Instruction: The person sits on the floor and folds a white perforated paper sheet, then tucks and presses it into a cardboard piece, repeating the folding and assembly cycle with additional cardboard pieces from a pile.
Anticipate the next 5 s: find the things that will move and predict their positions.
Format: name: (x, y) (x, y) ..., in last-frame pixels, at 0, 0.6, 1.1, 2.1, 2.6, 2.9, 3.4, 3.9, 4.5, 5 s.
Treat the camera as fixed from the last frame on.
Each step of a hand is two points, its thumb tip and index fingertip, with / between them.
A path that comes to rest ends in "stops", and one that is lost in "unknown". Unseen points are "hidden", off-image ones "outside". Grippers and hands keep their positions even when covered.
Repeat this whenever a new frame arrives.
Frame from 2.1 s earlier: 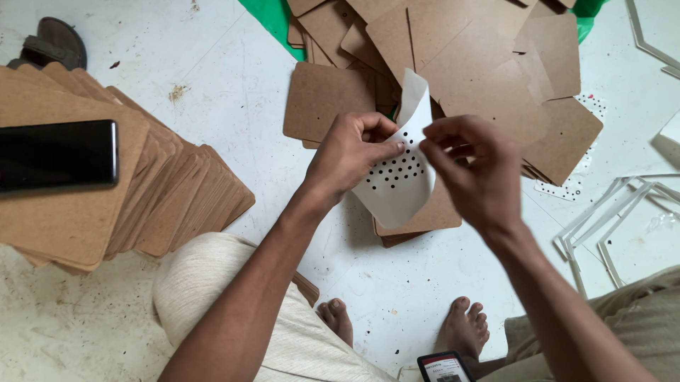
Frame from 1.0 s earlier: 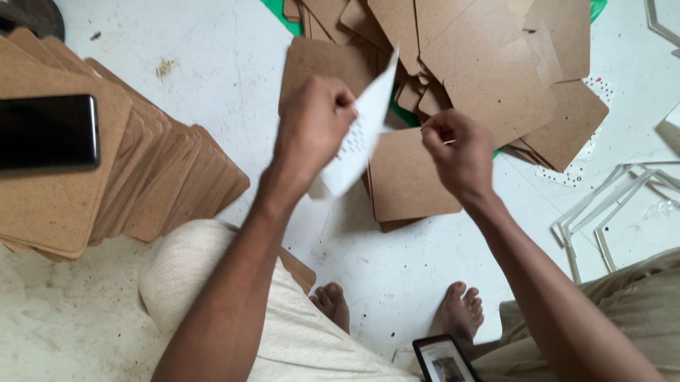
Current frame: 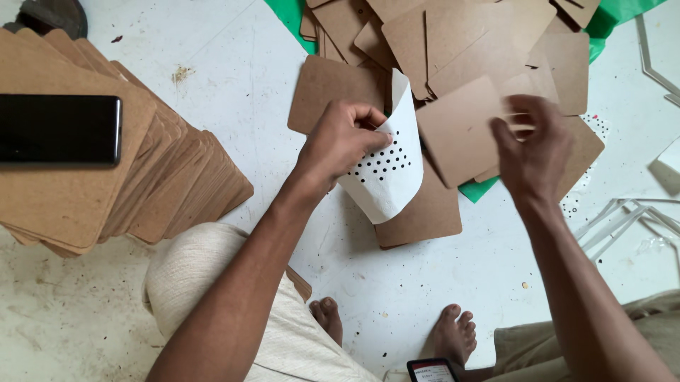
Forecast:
white sheet with black dots: (387, 161) (382, 165) (388, 155) (369, 145) (384, 153) (389, 150) (387, 151) (367, 139) (369, 121) (388, 143)
brown cardboard square: (464, 129) (472, 71) (472, 71) (472, 71) (472, 71) (472, 71) hidden hidden hidden hidden
brown cardboard square: (420, 207) (420, 207) (420, 207) (419, 196) (470, 152) (557, 237) stops
brown cardboard square: hidden hidden hidden hidden (416, 203) (416, 203) (416, 203) (416, 203) (418, 199) outside
left hand: (389, 140)/(393, 135) (403, 142)/(401, 148) (405, 142)/(401, 143) (372, 118)/(373, 109) (385, 135)/(387, 123) (403, 134)/(403, 122) (407, 137)/(403, 124) (365, 113)/(362, 95) (363, 94)/(360, 77) (384, 121)/(383, 110)
right hand: (487, 130)/(499, 112) (413, 145)/(410, 144) (418, 139)/(411, 141) (444, 201)/(462, 184) (467, 126)/(477, 110) (407, 142)/(411, 135) (413, 137)/(406, 140) (418, 185)/(419, 178) (441, 197)/(462, 179) (457, 127)/(458, 124)

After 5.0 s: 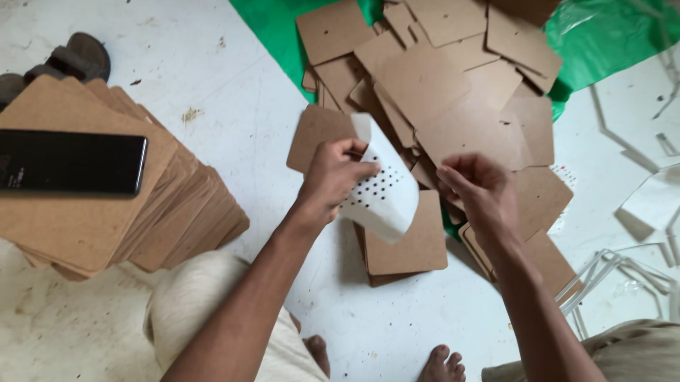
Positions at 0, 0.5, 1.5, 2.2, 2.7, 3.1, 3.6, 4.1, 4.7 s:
white sheet with black dots: (380, 186) (382, 175) (359, 172) (374, 176) (380, 166) (381, 164) (381, 166) (358, 180) (374, 176)
brown cardboard square: (409, 236) (409, 236) (409, 236) (438, 138) (436, 110) stops
brown cardboard square: hidden hidden hidden (401, 238) (401, 238) (401, 238) (401, 238) (401, 238) (432, 190)
left hand: (377, 166)/(376, 156) (393, 178)/(393, 164) (360, 153)/(353, 140) (376, 165)/(377, 150) (393, 174)/(392, 154) (397, 173)/(385, 148) (400, 176)/(381, 155) (358, 157)/(342, 134) (381, 170)/(375, 153)
right hand: (442, 174)/(443, 171) (401, 183)/(403, 178) (413, 248)/(409, 244) (462, 175)/(481, 159) (401, 178)/(403, 171) (403, 176)/(398, 177) (403, 177)/(397, 182) (411, 236)/(412, 226) (469, 186)/(478, 176)

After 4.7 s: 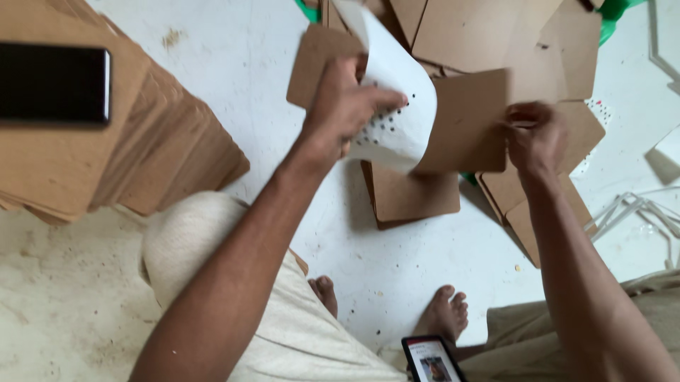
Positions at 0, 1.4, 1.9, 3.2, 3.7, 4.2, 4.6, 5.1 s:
white sheet with black dots: (391, 108) (378, 105) (381, 97) (398, 94) (361, 95) (373, 88) (363, 86) (392, 111)
brown cardboard square: (416, 191) (416, 191) (421, 175) (478, 104) (478, 104) (478, 104) (478, 104) hidden
brown cardboard square: hidden hidden hidden (416, 170) (416, 170) (416, 172) (446, 119) (567, 60)
left hand: (400, 100)/(393, 80) (381, 77)/(372, 67) (384, 76)/(382, 59) (418, 106)/(405, 100) (372, 78)/(353, 52) (376, 72)/(364, 55) (373, 71)/(356, 51) (391, 103)/(397, 80)
right hand: (491, 123)/(503, 111) (422, 164)/(424, 158) (443, 176)/(470, 149) (426, 109)/(422, 108) (417, 157)/(419, 155) (432, 181)/(469, 155) (483, 122)/(481, 126) (476, 108)/(479, 98)

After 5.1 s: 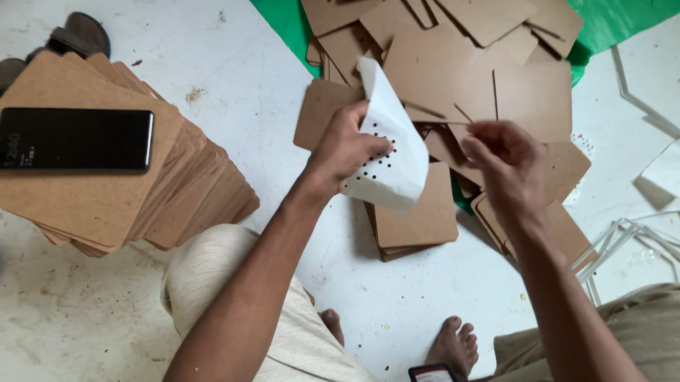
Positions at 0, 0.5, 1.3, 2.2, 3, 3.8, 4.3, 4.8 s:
white sheet with black dots: (389, 151) (396, 148) (378, 143) (393, 150) (393, 148) (366, 141) (372, 132) (390, 148)
brown cardboard square: (416, 210) (416, 210) (416, 210) (467, 143) (486, 133) stops
brown cardboard square: hidden hidden hidden (412, 210) (412, 210) (412, 210) (419, 204) (425, 162)
left hand: (388, 144)/(392, 124) (407, 151)/(409, 131) (385, 129)/(375, 113) (390, 146)/(390, 122) (407, 154)/(402, 137) (372, 127)/(368, 110) (375, 120)/(374, 103) (390, 137)/(392, 126)
right hand: (463, 146)/(465, 137) (415, 158)/(415, 151) (421, 168)/(421, 167) (494, 145)/(512, 129) (413, 157)/(410, 156) (415, 214)/(410, 208) (442, 200)/(458, 192) (425, 145)/(431, 127)

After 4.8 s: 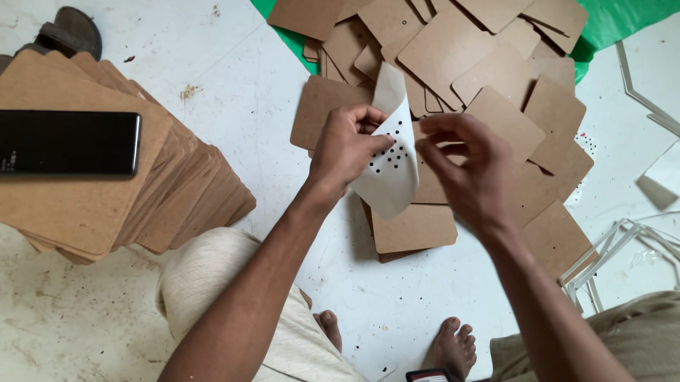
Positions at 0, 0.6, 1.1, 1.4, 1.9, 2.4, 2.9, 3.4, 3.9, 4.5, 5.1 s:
white sheet with black dots: (390, 151) (386, 177) (380, 183) (363, 162) (369, 162) (371, 166) (375, 156) (379, 162) (383, 160) (389, 191) (349, 238)
brown cardboard square: (416, 226) (416, 226) (416, 226) (416, 226) (416, 226) (416, 226) (411, 207) (409, 206) (409, 206) (417, 211) (407, 203)
left hand: (390, 139)/(392, 128) (407, 142)/(404, 145) (413, 148)/(404, 154) (378, 129)/(373, 123) (381, 131)/(376, 124) (382, 128)/(376, 120) (384, 121)/(378, 113) (385, 129)/(380, 121) (387, 124)/(382, 117) (373, 206)/(378, 210) (383, 249)/(388, 243)
right hand: (426, 148)/(432, 129) (413, 146)/(413, 144) (424, 148)/(419, 152) (423, 178)/(420, 181) (419, 201)/(422, 199) (414, 216)/(416, 208) (435, 210)/(442, 201) (420, 199)/(419, 199) (419, 192)/(418, 192) (416, 204)/(421, 199) (416, 204)/(419, 201)

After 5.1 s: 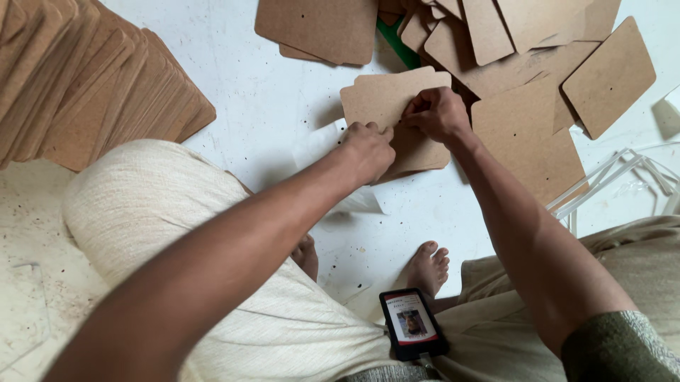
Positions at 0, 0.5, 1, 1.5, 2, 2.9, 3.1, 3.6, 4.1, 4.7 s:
white sheet with black dots: (327, 157) (323, 147) (301, 146) (376, 71) (380, 102) (344, 107) (318, 122) (332, 156) (349, 144) (342, 126)
brown cardboard square: (395, 119) (391, 121) (393, 118) outside stops
brown cardboard square: hidden hidden hidden (398, 126) (398, 126) (398, 126) (398, 126) (399, 121) outside outside
left hand: (365, 170)/(370, 164) (357, 168)/(368, 149) (296, 120)/(297, 111) (370, 35)/(371, 25) (403, 74)/(398, 50) (355, 87)/(350, 68) (323, 102)/(318, 90) (337, 136)/(338, 125) (347, 132)/(345, 121) (359, 130)/(352, 119)
right hand: (405, 120)/(409, 117) (399, 119)/(404, 112) (418, 112)/(437, 94) outside (421, 74)/(416, 66) (408, 91)/(408, 93) (395, 110)/(396, 107) (406, 121)/(395, 59) (404, 84)/(412, 62) (369, 133)/(369, 131)

